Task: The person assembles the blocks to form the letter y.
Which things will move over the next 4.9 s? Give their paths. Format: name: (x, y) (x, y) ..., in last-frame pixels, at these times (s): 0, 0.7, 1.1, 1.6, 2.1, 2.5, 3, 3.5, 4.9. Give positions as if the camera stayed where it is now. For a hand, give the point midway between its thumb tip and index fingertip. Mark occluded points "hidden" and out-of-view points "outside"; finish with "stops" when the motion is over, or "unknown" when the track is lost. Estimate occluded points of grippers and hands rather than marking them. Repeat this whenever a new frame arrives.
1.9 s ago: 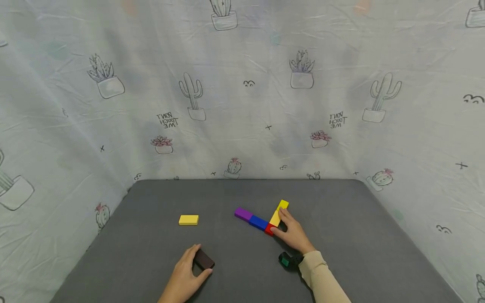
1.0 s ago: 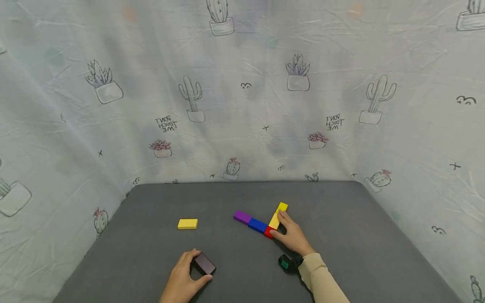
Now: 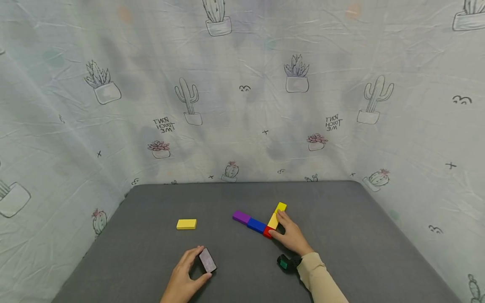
dark brown rectangular block: (207, 260) (210, 260) (222, 263) (238, 262) (248, 256) (255, 252) (261, 249) (263, 246) (263, 245)
left hand: (205, 262) (209, 262) (221, 263) (237, 262) (248, 257) (255, 252) (260, 248) stops

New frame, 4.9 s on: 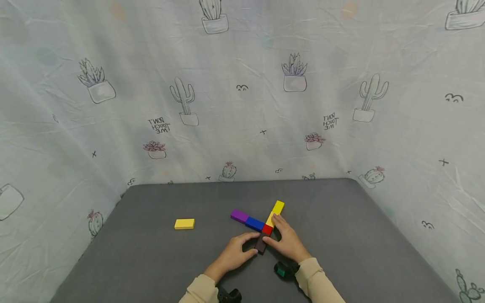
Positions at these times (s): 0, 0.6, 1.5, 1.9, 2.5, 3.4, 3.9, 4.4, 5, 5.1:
yellow rectangular block: (184, 224) (184, 224) (184, 224) (184, 224) (185, 223) (187, 221) (193, 221) (208, 224) (228, 237) (231, 240)
left hand: (258, 244) (252, 240) (196, 222) (182, 223) (181, 225) (182, 224) (188, 223) (204, 226) (225, 237) (228, 240)

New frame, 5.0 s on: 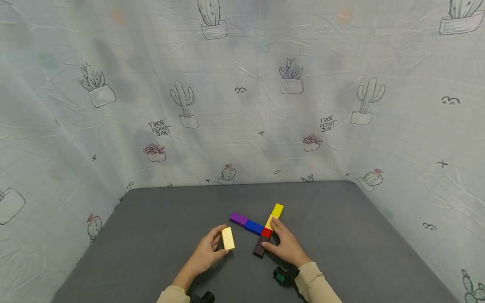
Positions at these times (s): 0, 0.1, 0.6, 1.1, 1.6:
yellow rectangular block: (228, 239) (231, 243) (242, 261) (248, 265) (251, 263)
left hand: (225, 239) (227, 243) (240, 261) (246, 265) (250, 265)

